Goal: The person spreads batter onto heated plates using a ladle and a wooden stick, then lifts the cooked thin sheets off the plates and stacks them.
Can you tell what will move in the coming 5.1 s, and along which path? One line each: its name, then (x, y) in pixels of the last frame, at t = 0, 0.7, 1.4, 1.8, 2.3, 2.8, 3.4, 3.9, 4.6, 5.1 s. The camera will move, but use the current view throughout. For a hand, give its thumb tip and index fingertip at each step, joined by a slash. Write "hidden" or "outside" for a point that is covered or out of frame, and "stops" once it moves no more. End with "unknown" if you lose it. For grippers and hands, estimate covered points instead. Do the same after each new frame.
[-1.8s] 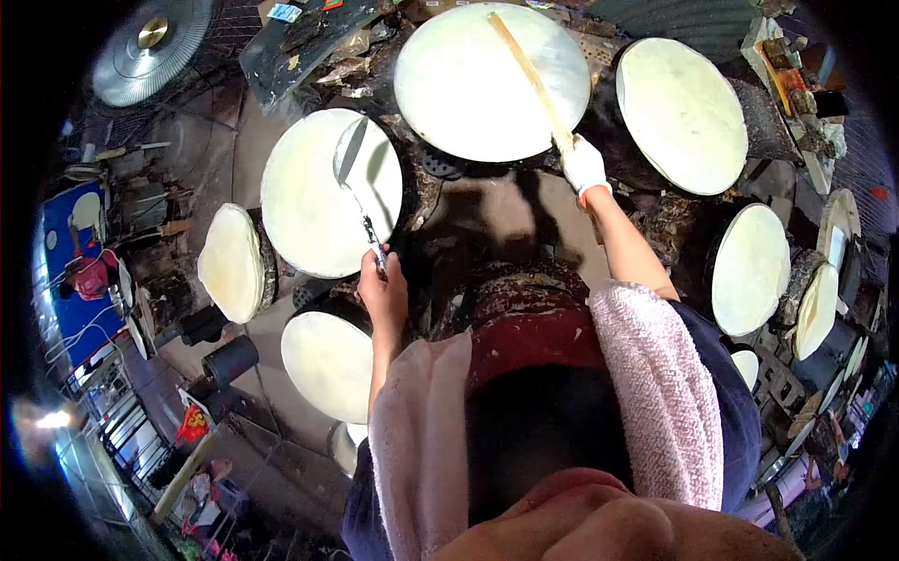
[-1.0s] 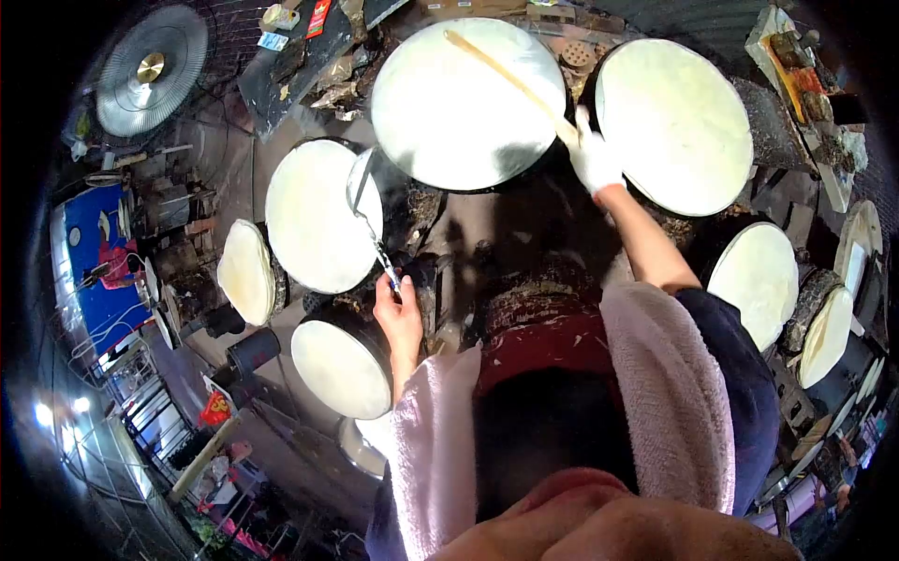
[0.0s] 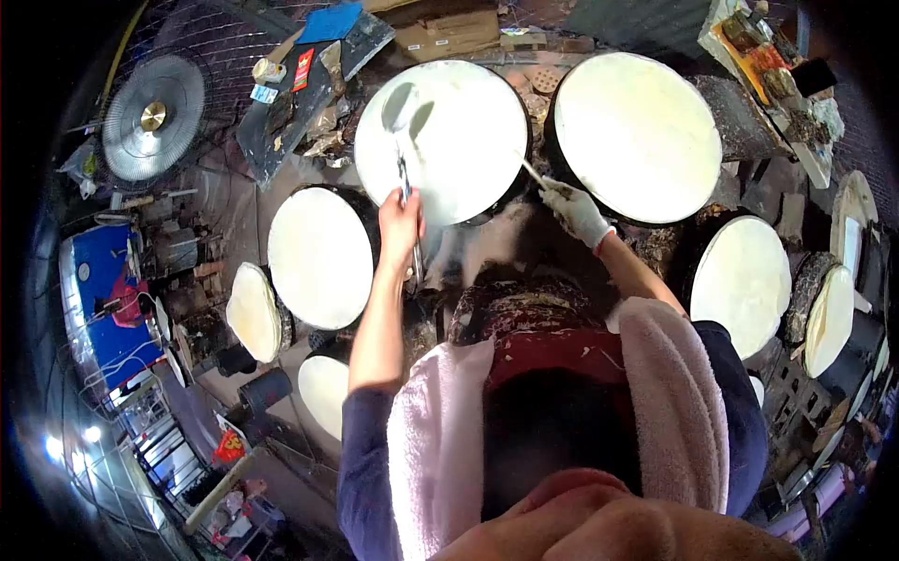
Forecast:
metal ladle: (402, 165) (423, 179) (353, 193) (465, 206) (659, 261) (678, 251) (660, 190) (622, 192) (606, 366) (494, 434)
long flat wooden stick: (517, 157) (474, 210) (458, 244) (649, 265) (789, 300) (794, 313) (823, 341) (827, 322) (830, 307) (834, 268)
thin round cooked sheet: (740, 286) (740, 286) (740, 286) (740, 286) (740, 286) (738, 287) (775, 320) (840, 383) (838, 332) (828, 316)
left hand: (418, 191)/(420, 195) (435, 190)/(439, 199) (344, 195)/(359, 198) (429, 221)/(458, 232) (621, 275)/(648, 292) (645, 266)/(669, 279) (632, 195)/(651, 207) (592, 203)/(617, 215) (576, 397)/(614, 388) (486, 454)/(501, 457)
right hand: (549, 196)/(545, 182) (492, 245)/(487, 237) (479, 264)/(490, 255) (651, 337)/(648, 320) (768, 334)/(780, 334) (775, 330)/(780, 332) (801, 350)/(807, 345) unknown

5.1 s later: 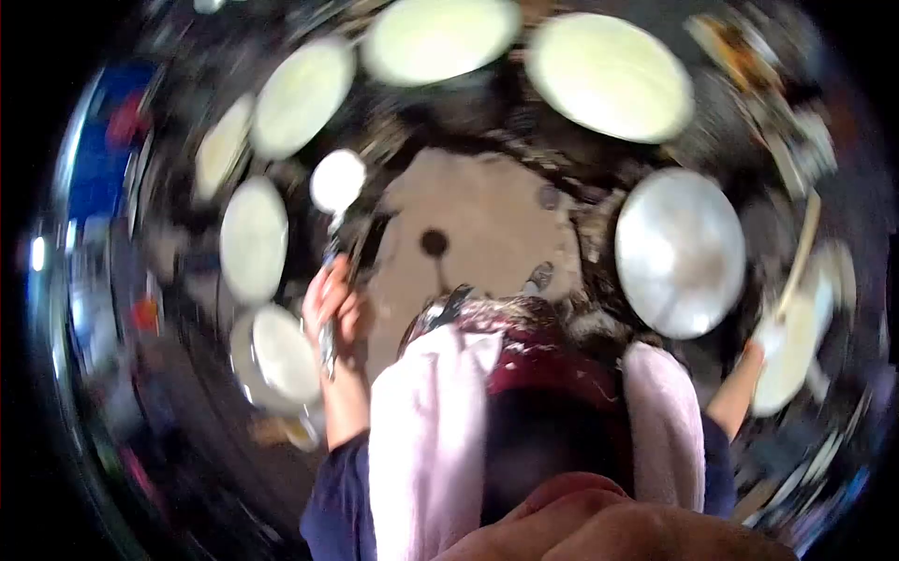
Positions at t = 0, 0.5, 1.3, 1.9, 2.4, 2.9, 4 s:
metal ladle: (333, 244) (270, 361) (311, 359) (262, 410) (200, 387) (360, 300) (730, 243)
long flat wooden stick: (796, 269) (353, 246) (331, 335) (317, 384) (382, 286) (559, 329) (701, 325)
left hand: (318, 271)/(329, 276) (283, 367)/(287, 368) (314, 363)/(322, 369) (265, 415)/(264, 414) (209, 390)/(218, 385) (350, 305)/(361, 320) (707, 262)/(710, 251)
right hand: (761, 307)/(769, 315) (408, 290)/(402, 265) (360, 347)/(361, 330) (369, 399)/(362, 382) (419, 342)/(424, 320) (538, 394)/(555, 382) (658, 342)/(657, 337)

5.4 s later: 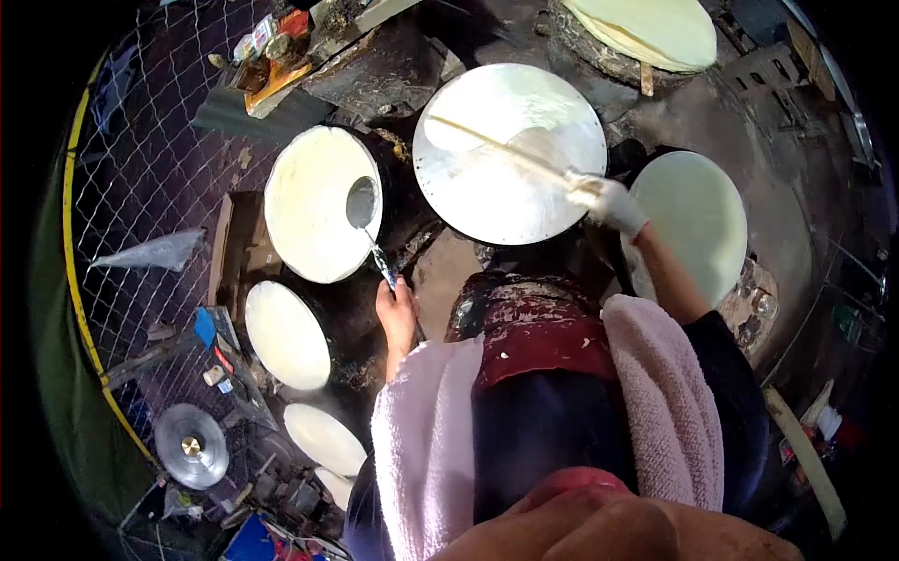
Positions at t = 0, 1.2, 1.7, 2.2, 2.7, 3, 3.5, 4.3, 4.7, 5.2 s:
metal ladle: (377, 252) (413, 206) (393, 236) (340, 300) (375, 303) (398, 307) (407, 297) (450, 277) (479, 167) (477, 195)
long flat wooden stick: (517, 154) (505, 165) (485, 198) (512, 215) (512, 229) (579, 175) (565, 109) (597, 187) (576, 182) (539, 196)
left hand: (399, 277)/(404, 279) (410, 259)/(404, 260) (400, 296)/(394, 285) (355, 326)/(357, 321) (398, 333)/(399, 327) (424, 339)/(424, 332) (435, 340)/(433, 333) (468, 312)/(469, 308) (489, 189)/(491, 196) (486, 212)/(489, 220)
right hand: (581, 196)/(577, 185) (577, 181)/(566, 174) (499, 256)/(493, 266) (499, 253)/(502, 258) (544, 271)/(551, 270) (586, 236)/(593, 238) (595, 157)/(616, 134) (604, 250)/(602, 234) (597, 245)/(597, 230) (550, 268)/(555, 253)

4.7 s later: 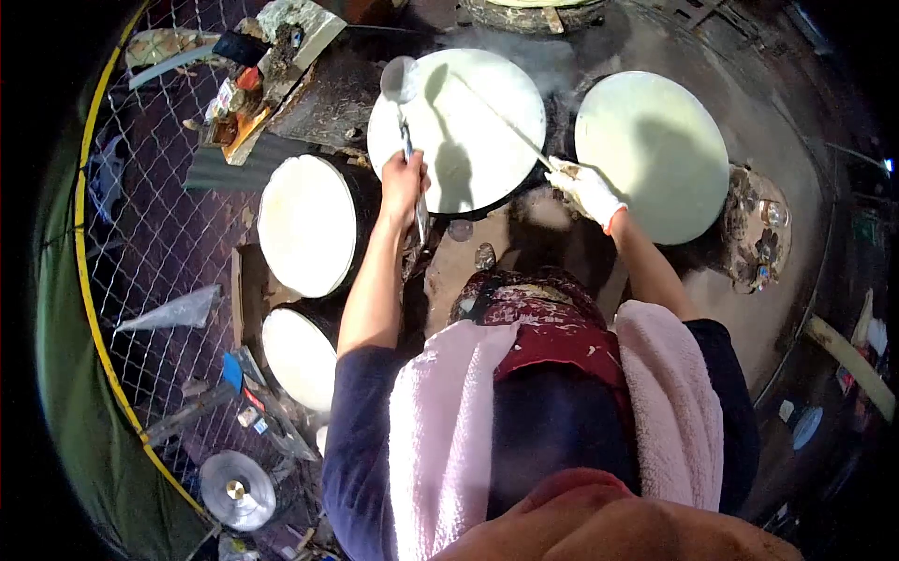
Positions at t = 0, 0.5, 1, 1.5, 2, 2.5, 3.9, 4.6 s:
metal ladle: (406, 137) (418, 166) (420, 186) (372, 197) (371, 174) (337, 100) (419, 102) (404, 102)
long flat wooden stick: (513, 129) (482, 153) (488, 173) (498, 199) (392, 142) (380, 37) (489, 15) (464, 21)
left hand: (421, 153)/(426, 160) (431, 178)/(436, 185) (431, 193)/(437, 195) (369, 219)/(385, 218) (379, 174)/(396, 167) (321, 83)/(331, 93) (250, 35)/(228, 65) (212, 111)/(217, 107)
right hand: (553, 181)/(552, 170) (514, 217)/(517, 204) (518, 236)/(520, 226) (542, 227)/(541, 218) (435, 199)/(430, 207) (382, 123)/(383, 113) (430, 145)/(441, 140) (435, 151)/(442, 144)

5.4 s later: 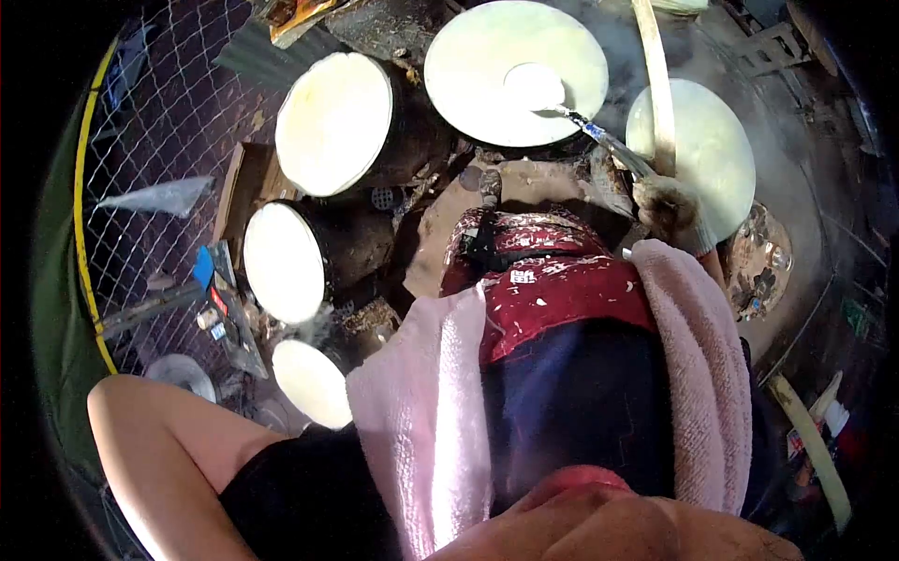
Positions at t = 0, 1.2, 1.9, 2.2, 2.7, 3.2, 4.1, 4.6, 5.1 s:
metal ladle: (583, 125) (360, 195) (257, 269) (209, 282) (235, 260) (233, 299) (255, 262) (315, 264) (346, 313)
long flat wooden stick: (660, 98) (377, 117) (264, 134) (293, 70) (296, 75) (241, 102) hidden outside outside
thin round cooked sheet: (333, 123) (333, 123) (333, 123) (333, 123) (328, 124) (273, 145) outside outside outside
left hand: (498, 255)/(507, 250) (332, 220)/(361, 217) (263, 278)/(269, 269) (216, 303)/(219, 279) (235, 287)/(242, 264) (236, 320)/(241, 299) (252, 285)/(264, 261) (310, 294)/(324, 258) (349, 338)/(355, 298)
right hand: (648, 186)/(634, 182) (412, 230)/(410, 208) (316, 148)/(328, 139) (325, 58)/(318, 50) (326, 63)/(323, 56) (279, 80)/(275, 73) unknown

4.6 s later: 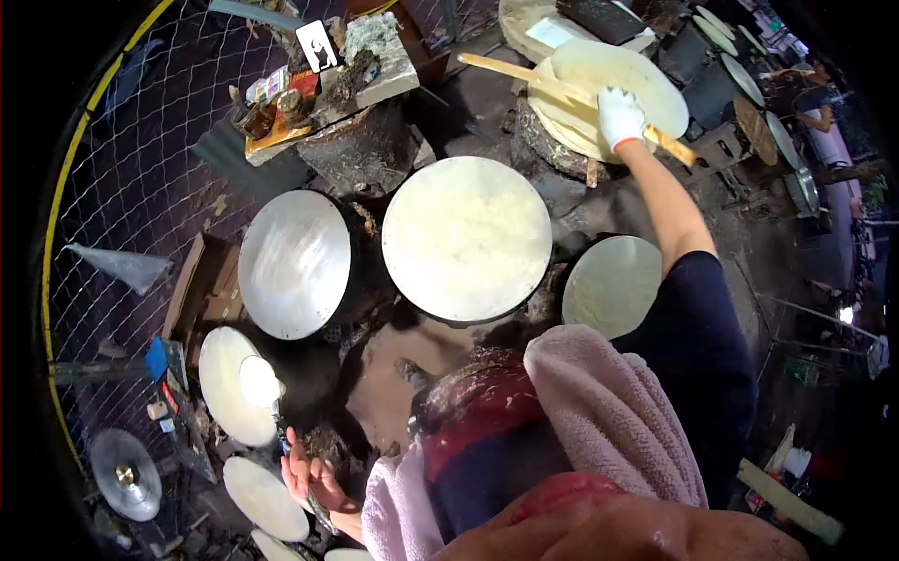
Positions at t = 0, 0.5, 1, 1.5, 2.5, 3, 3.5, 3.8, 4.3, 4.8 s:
metal ladle: (281, 435) (310, 478) (354, 551) outside (466, 552) outside outside outside (367, 557) (275, 358)
long flat wooden stick: (576, 97) (557, 118) (427, 188) (360, 512) (461, 526) (478, 558) (420, 525) (402, 503) (388, 429) (400, 308)
thin round cooked sheet: (612, 95) (595, 105) (562, 143) stops
left hand: (278, 460)/(289, 431) (313, 498)/(316, 467) outside/(360, 552) outside (468, 552)/(467, 549) outside outside outside outside/(380, 557) (275, 359)/(291, 357)
right hand: (609, 103)/(609, 100) (592, 130)/(590, 123) (485, 235)/(491, 213) (403, 506)/(388, 498) (473, 509)/(473, 500) (480, 537)/(468, 532) (448, 501)/(432, 497) (439, 479)/(423, 477) (451, 442)/(441, 425) (456, 349)/(455, 327)

